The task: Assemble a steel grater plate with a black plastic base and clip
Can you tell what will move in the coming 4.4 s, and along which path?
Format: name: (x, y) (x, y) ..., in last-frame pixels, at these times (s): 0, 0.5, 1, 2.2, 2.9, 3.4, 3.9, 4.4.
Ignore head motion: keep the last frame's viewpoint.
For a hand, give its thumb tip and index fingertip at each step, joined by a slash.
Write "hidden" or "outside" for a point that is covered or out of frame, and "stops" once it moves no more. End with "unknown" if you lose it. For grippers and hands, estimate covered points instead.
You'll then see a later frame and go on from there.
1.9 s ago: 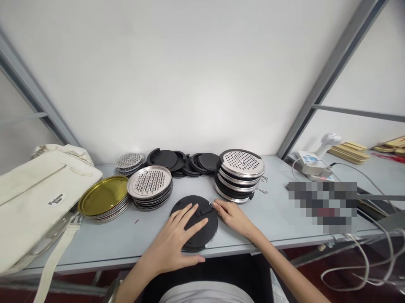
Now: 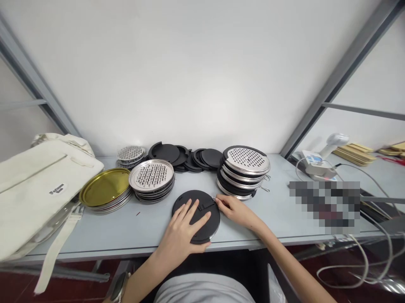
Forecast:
right hand: (216, 200)/(222, 210) (217, 200)/(214, 200) (214, 196)/(214, 199) (214, 198)/(215, 201) (215, 200)/(216, 201) (216, 200)/(217, 201) (220, 199)/(219, 198) (216, 200)/(214, 200)

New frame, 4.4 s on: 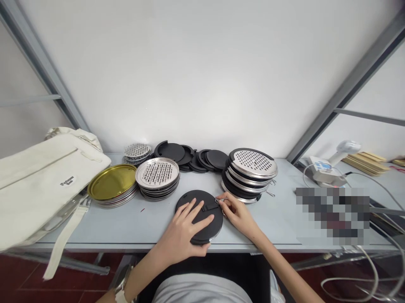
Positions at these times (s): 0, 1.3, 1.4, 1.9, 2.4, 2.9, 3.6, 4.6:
small metal wire clip: (218, 200) (219, 201) (219, 201) (219, 201) (220, 202) (220, 201) (219, 201) (230, 206)
right hand: (221, 202)/(218, 201) (221, 201)/(220, 204) (221, 202)/(219, 202) (221, 202)/(225, 209) (221, 203)/(224, 209) (222, 204)/(228, 212) (221, 203)/(227, 211) (232, 198)/(231, 206)

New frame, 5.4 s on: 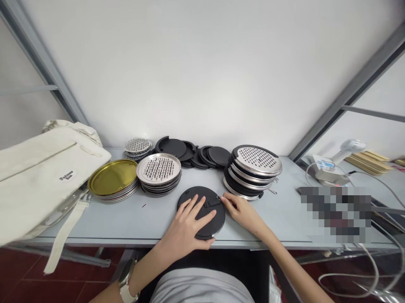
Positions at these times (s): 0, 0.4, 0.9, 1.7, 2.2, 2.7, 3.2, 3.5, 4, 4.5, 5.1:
right hand: (222, 197)/(228, 208) (220, 197)/(229, 208) (223, 200)/(229, 208) (229, 200)/(224, 201) (225, 198)/(218, 194) (223, 198)/(219, 198) (225, 198)/(219, 197) (224, 200)/(221, 197) (224, 201)/(221, 198) (223, 201)/(221, 197) (224, 202)/(226, 204)

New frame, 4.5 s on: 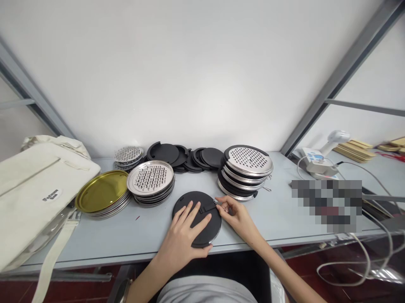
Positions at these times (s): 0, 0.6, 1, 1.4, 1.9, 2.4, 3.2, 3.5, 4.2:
right hand: (218, 205)/(215, 202) (219, 207)/(221, 208) (219, 206)/(217, 202) stops

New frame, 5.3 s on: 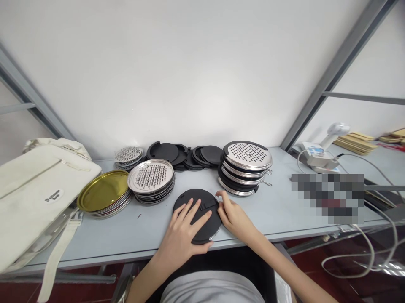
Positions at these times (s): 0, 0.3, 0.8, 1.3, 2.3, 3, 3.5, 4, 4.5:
left hand: (209, 241)/(211, 212) (209, 242)/(211, 213) (209, 242)/(212, 213) (209, 241)/(213, 213) (208, 236)/(211, 210) (208, 244)/(213, 215) (209, 244)/(213, 215) (210, 242)/(213, 213) (219, 239)/(209, 208)
right hand: (220, 205)/(214, 198) (221, 206)/(215, 198) (221, 206)/(216, 199) (221, 206)/(217, 199) (223, 203)/(218, 197) (221, 202)/(222, 209) (222, 204)/(229, 212) (222, 204)/(227, 213) (222, 198)/(221, 202)

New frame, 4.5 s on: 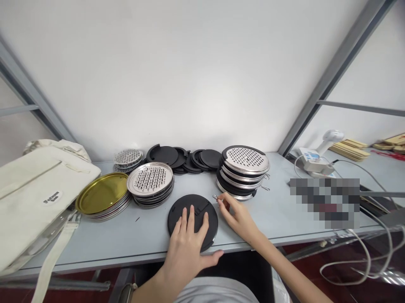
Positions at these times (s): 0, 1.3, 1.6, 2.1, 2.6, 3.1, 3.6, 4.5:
small metal wire clip: (216, 198) (209, 198) stops
left hand: (217, 244)/(207, 212) (208, 204)/(207, 201) stops
right hand: (221, 202)/(220, 206) (212, 200)/(213, 207) stops

